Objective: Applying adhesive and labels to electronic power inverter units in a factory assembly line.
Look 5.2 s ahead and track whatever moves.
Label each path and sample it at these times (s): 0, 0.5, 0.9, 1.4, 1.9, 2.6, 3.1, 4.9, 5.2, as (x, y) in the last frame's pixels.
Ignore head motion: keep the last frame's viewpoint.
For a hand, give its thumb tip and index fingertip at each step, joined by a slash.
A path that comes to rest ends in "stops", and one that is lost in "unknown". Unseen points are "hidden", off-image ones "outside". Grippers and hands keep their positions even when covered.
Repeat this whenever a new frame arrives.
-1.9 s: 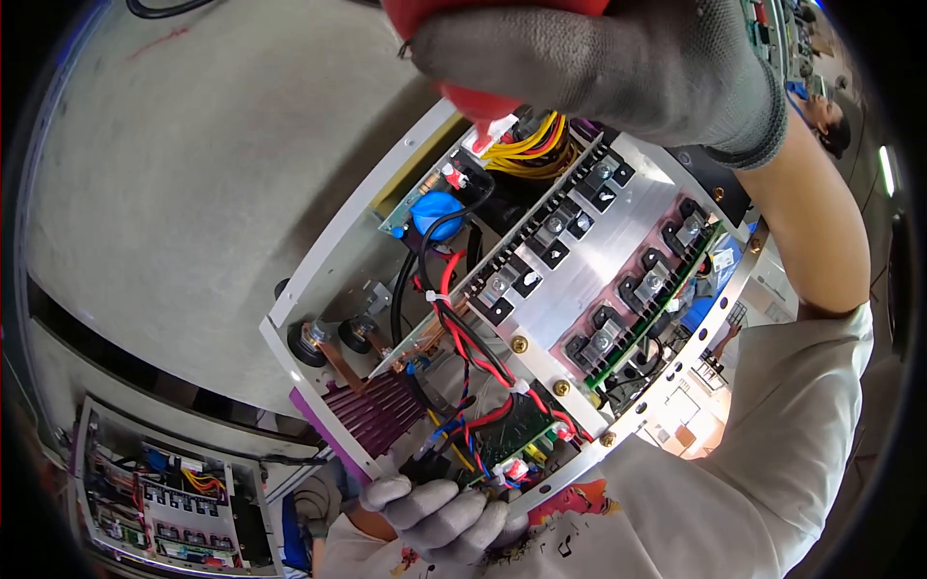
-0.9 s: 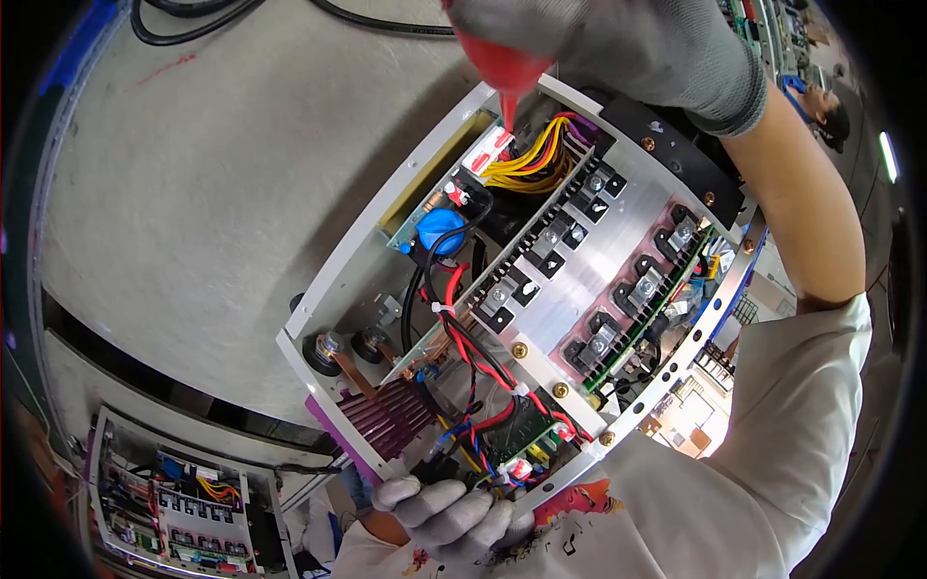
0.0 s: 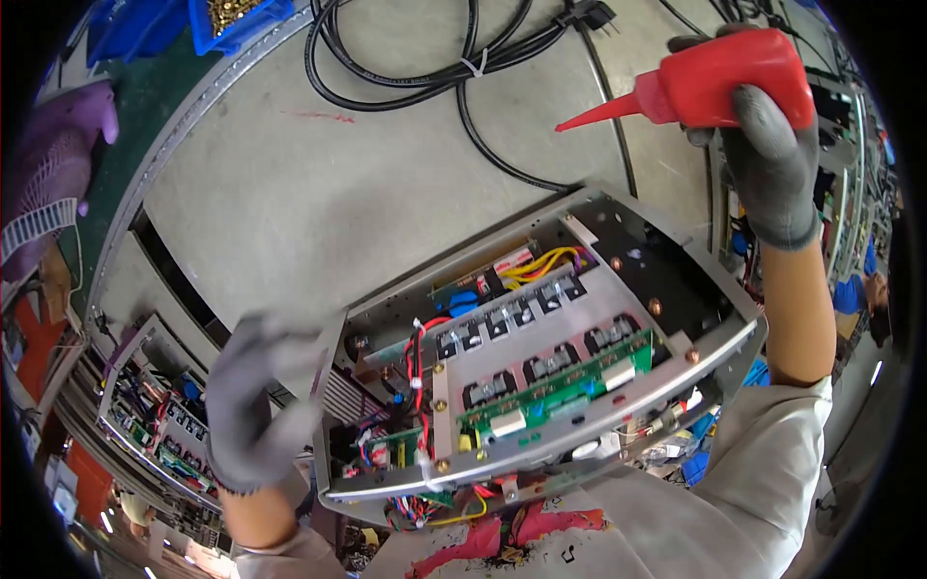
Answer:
red squeeze glue bottle: (717, 84) (754, 103) (701, 140) (564, 232) (575, 267) (599, 263) (562, 270) hidden (644, 398)
open-frame power inverter unit: (529, 347) (537, 351) (529, 349) (511, 373) (509, 370) (506, 367) (506, 366) (486, 376) (468, 400)
left hand: (334, 414)/(323, 367) (521, 280)/(521, 240) (532, 245)/(513, 232) (529, 239)/(518, 229) (517, 230)/(507, 226) (538, 241)/(511, 222) (533, 236)/(510, 220) (278, 473)/(248, 389) (421, 451)/(326, 455)
right hand: (750, 93)/(716, 34) (762, 111)/(764, 67) unknown

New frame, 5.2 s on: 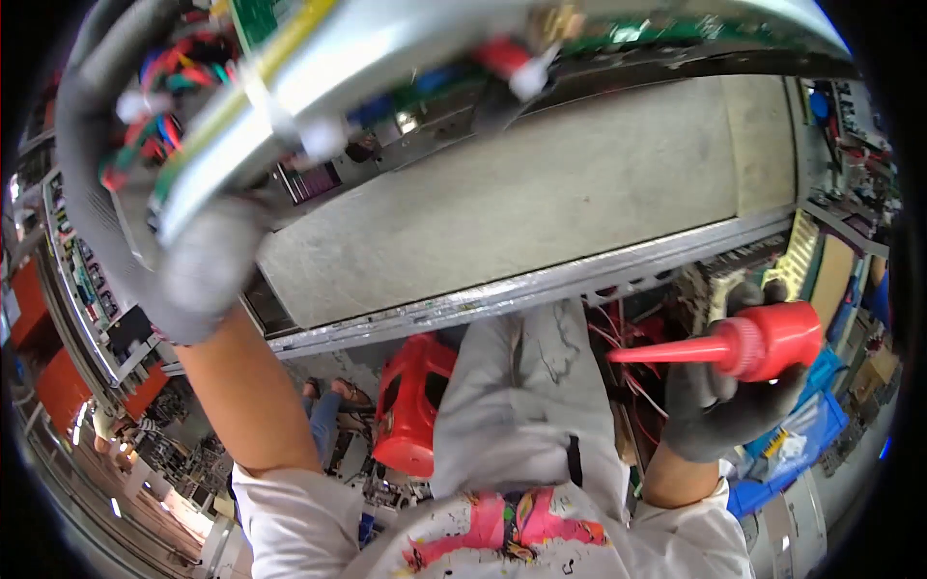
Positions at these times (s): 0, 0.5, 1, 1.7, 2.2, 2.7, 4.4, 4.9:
red squeeze glue bottle: (760, 343) (637, 331) (587, 270) (581, 263) (585, 266) (636, 275) (569, 235) (584, 233)
open-frame power inverter unit: (449, 65) (391, 124) (407, 91) (359, 65) (352, 62) (393, 99) hidden hidden
left hand: (277, 116)/(141, 3) (146, 263)/(153, 135) (155, 168)/(140, 89) (118, 116)/(111, 64) (88, 140)/(84, 103) (201, 215)/(90, 96) unknown
right hand: (805, 377)/(785, 283) (677, 322)/(679, 256) (526, 303)/(624, 184) (502, 297)/(614, 200) (525, 288)/(611, 194) (641, 315)/(655, 238) (525, 263)/(580, 197) (543, 217)/(629, 216)

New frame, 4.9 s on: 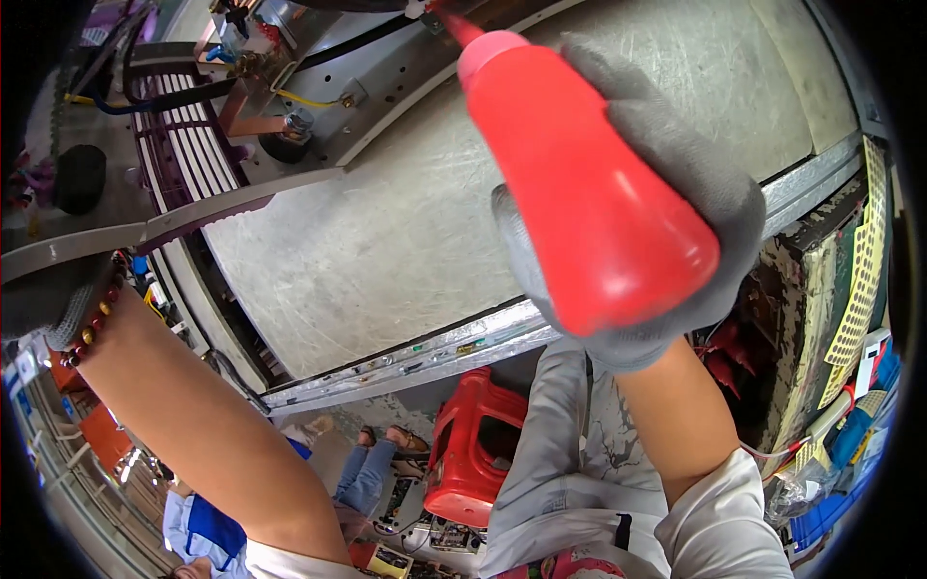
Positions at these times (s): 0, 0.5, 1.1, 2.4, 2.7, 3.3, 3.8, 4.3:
red squeeze glue bottle: (577, 188) (572, 241) (404, 215) hidden hidden hidden outside outside
open-frame power inverter unit: hidden (204, 130) (212, 119) hidden hidden outside outside (254, 3)
right hand: (508, 187)/(645, 115) (528, 246)/(578, 131) (366, 225)/(396, 117) unknown

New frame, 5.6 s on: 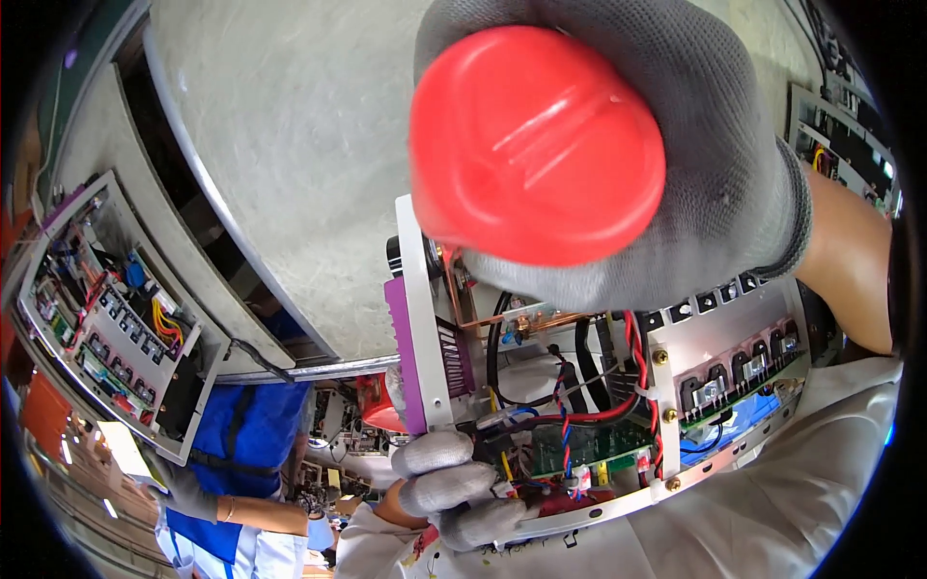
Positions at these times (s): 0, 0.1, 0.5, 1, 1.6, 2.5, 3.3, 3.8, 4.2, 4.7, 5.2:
red squeeze glue bottle: (533, 148) (552, 144) hidden (880, 295) (823, 365) (804, 380) (848, 371) (846, 338) (864, 345) hidden (870, 350)
open-frame power inverter unit: (601, 369) (603, 369) (643, 307) (664, 293) (643, 244) (735, 315) (793, 306) (787, 277) (787, 277) (785, 272) (783, 296)
left hand: (515, 500)/(502, 494) (519, 497)/(505, 488) (536, 498)/(554, 515) (510, 495)/(465, 489) (385, 432)/(238, 335) (685, 342)/(753, 222) (773, 326)/(797, 311) (763, 331)/(795, 328) (764, 336)/(794, 338) (760, 333)/(793, 342) (761, 324)/(789, 354)
right hand: (695, 131)/(524, 34) (719, 104)/(539, 16) unknown

